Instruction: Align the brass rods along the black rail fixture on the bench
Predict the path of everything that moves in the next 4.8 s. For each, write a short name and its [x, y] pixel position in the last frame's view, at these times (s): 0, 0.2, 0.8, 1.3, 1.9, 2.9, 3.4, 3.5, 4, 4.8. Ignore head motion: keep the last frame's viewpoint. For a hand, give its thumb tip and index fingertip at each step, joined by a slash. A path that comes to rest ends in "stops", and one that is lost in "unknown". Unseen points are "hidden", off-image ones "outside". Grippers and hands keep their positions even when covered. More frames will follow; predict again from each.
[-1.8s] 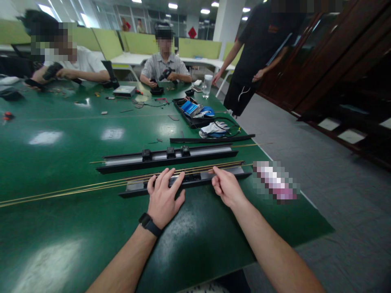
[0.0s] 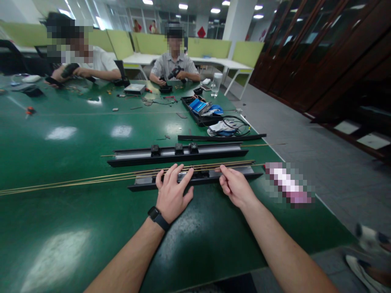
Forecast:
bundle of long thin brass rods: [130, 175] [130, 175] [130, 175] [130, 176] [124, 175] [118, 176] [120, 176] [120, 176] [120, 176] [126, 175]
right hand: [220, 165]/[217, 170] [222, 164]/[218, 171] [221, 165]/[218, 170] [219, 164]/[216, 171] [217, 165]/[214, 171] [213, 165]/[212, 171] [227, 166]/[224, 173] [229, 164]/[226, 170] [227, 164]/[226, 169] [221, 164]/[218, 170]

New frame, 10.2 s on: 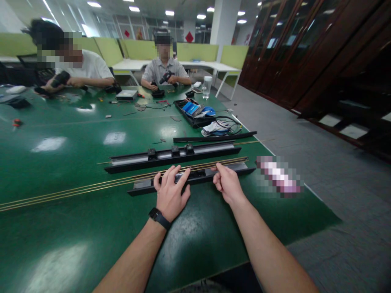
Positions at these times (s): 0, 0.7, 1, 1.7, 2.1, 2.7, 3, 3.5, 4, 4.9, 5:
right hand: [217, 162]/[213, 169] [217, 162]/[214, 169] [217, 161]/[213, 169] [217, 162]/[214, 168] [221, 161]/[217, 168] [217, 162]/[215, 169] [218, 162]/[215, 168] [216, 163]/[213, 169] [221, 162]/[219, 167] [223, 161]/[221, 166] [224, 161]/[222, 166]

